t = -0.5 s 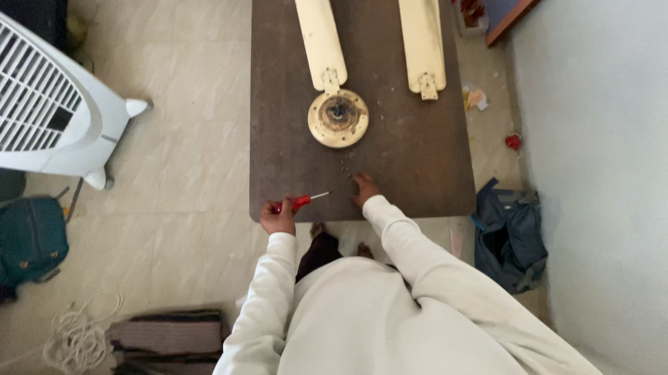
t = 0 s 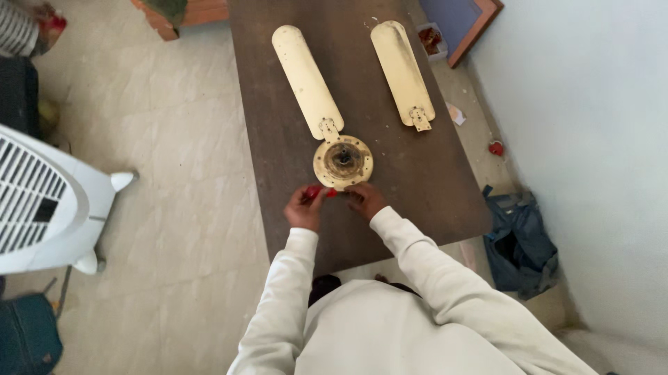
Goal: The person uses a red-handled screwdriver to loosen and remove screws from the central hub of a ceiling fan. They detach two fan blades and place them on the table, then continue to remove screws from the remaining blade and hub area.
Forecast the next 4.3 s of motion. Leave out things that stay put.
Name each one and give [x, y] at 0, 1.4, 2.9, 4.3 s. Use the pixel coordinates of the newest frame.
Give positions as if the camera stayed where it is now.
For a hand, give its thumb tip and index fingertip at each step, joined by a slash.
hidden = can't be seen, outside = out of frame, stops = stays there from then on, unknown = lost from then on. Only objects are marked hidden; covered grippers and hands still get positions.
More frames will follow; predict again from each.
red-handled screwdriver: [327, 193] [332, 130] [338, 136] [342, 126]
left hand: [325, 190]/[317, 187] [339, 131]/[333, 120] [343, 130]/[328, 134] [349, 124]/[336, 126]
right hand: [350, 204]/[348, 191] [333, 151]/[337, 146] stops

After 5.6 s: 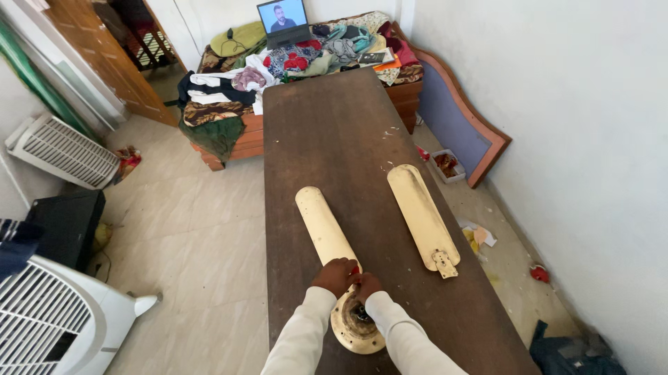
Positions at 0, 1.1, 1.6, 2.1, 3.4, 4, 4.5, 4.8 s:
right hand: [352, 278]/[351, 277] [351, 278]/[351, 279] [349, 283]/[348, 281] [355, 283]/[354, 274] [377, 364]/[369, 327] [384, 364]/[374, 326] [390, 354]/[374, 322] [388, 350]/[370, 319]

